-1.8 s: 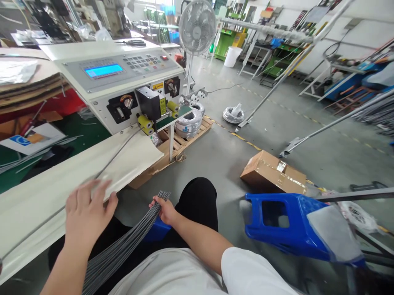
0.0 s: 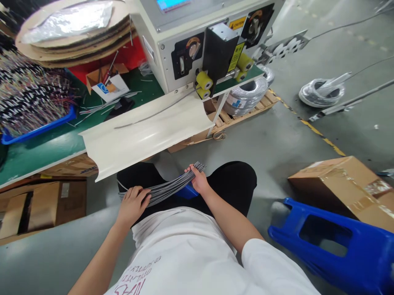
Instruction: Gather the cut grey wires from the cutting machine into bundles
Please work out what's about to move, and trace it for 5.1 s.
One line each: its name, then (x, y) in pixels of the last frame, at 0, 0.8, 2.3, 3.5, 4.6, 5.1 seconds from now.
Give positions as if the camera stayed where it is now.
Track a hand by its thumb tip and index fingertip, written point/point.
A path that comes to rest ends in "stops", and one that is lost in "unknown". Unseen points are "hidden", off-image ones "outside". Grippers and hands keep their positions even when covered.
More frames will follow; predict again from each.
grey wire: (155, 114) (155, 114) (127, 197) hidden hidden hidden
grey wire: hidden hidden hidden (144, 148) (144, 148) (151, 158)
left hand: (149, 197)/(149, 190) (161, 184)/(167, 181) (158, 191)/(156, 192) (135, 195)/(134, 192) (160, 171)/(162, 166) (166, 156)/(164, 157)
right hand: (192, 166)/(191, 166) (192, 166)/(191, 166) (193, 166)/(191, 165) (192, 166)/(192, 167) (200, 161)/(202, 163) (201, 163)/(202, 162)

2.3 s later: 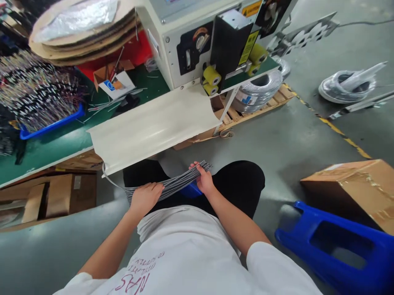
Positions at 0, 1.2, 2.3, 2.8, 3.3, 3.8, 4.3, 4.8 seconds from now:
bundle of cut grey wires: (172, 185) (165, 189) (173, 189) (173, 191) (184, 183) (174, 189) (170, 192) (176, 189)
grey wire: hidden (149, 145) (149, 145) (155, 155) (157, 186) (142, 187) hidden hidden
left hand: (162, 188)/(160, 189) (139, 191)/(139, 188) (164, 169)/(166, 164) (170, 154)/(168, 155) (181, 180)/(178, 182) (160, 186)/(154, 184) (159, 183)/(158, 184) (171, 134)/(163, 115)
right hand: (197, 165)/(196, 163) (197, 165)/(196, 165) (205, 160)/(207, 162) (206, 162)/(207, 161) (204, 162)/(202, 160) stops

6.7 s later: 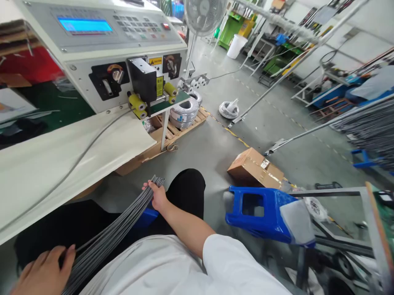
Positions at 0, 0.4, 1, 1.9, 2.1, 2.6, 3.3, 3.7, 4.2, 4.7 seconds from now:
bundle of cut grey wires: (114, 232) (121, 229) (119, 228) (124, 221) (125, 220) (110, 234) (115, 230) (114, 231) (113, 229) (127, 214)
grey wire: (71, 170) (71, 170) (57, 183) (70, 254) (68, 258) hidden hidden hidden hidden hidden
grey wire: hidden hidden hidden hidden (50, 188) (50, 188) (50, 188) (50, 188) (55, 183) (78, 240)

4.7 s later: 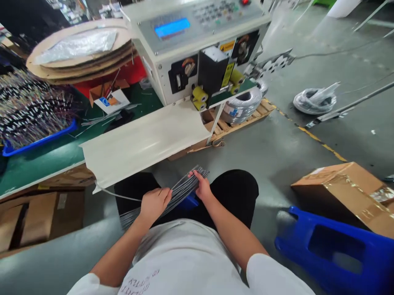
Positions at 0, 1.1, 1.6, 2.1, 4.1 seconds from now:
bundle of cut grey wires: (175, 195) (164, 203) (166, 204) (167, 202) (162, 207)
grey wire: (145, 201) (123, 214) hidden hidden hidden
grey wire: hidden (148, 157) (148, 157) (131, 158) hidden
left hand: (170, 193)/(166, 196) (138, 208)/(136, 203) (152, 198)/(152, 197) (162, 144)/(154, 131) (133, 208)/(138, 205)

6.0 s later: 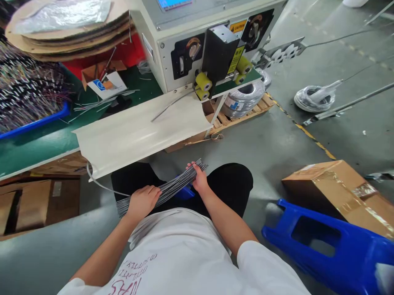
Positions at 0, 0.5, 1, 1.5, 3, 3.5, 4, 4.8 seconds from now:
bundle of cut grey wires: (169, 188) (161, 193) (167, 191) (167, 193) (169, 187) (160, 193) (163, 193) (164, 190)
grey wire: (172, 102) (172, 102) (172, 102) (172, 102) (141, 199) (120, 200) hidden hidden

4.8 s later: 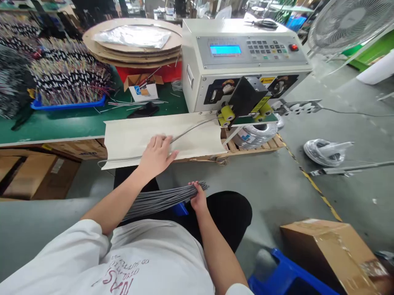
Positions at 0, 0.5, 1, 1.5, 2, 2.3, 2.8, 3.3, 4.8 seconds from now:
bundle of cut grey wires: (161, 199) (166, 197) (167, 198) (167, 198) (168, 200) (172, 198) (162, 199) (174, 196) (162, 202)
grey wire: (157, 148) (139, 191) (135, 198) (134, 198) (138, 197) (138, 193) hidden hidden hidden
grey wire: hidden hidden (167, 149) (167, 149) (167, 149) (167, 149) (167, 148) (162, 185) hidden
left hand: (177, 153)/(173, 137) (157, 192)/(157, 190) (160, 202)/(157, 202) (161, 202)/(161, 200) (163, 201)/(163, 200) (168, 193)/(174, 186) (186, 147)/(182, 132) (177, 187)/(176, 187) (144, 191)/(145, 191)

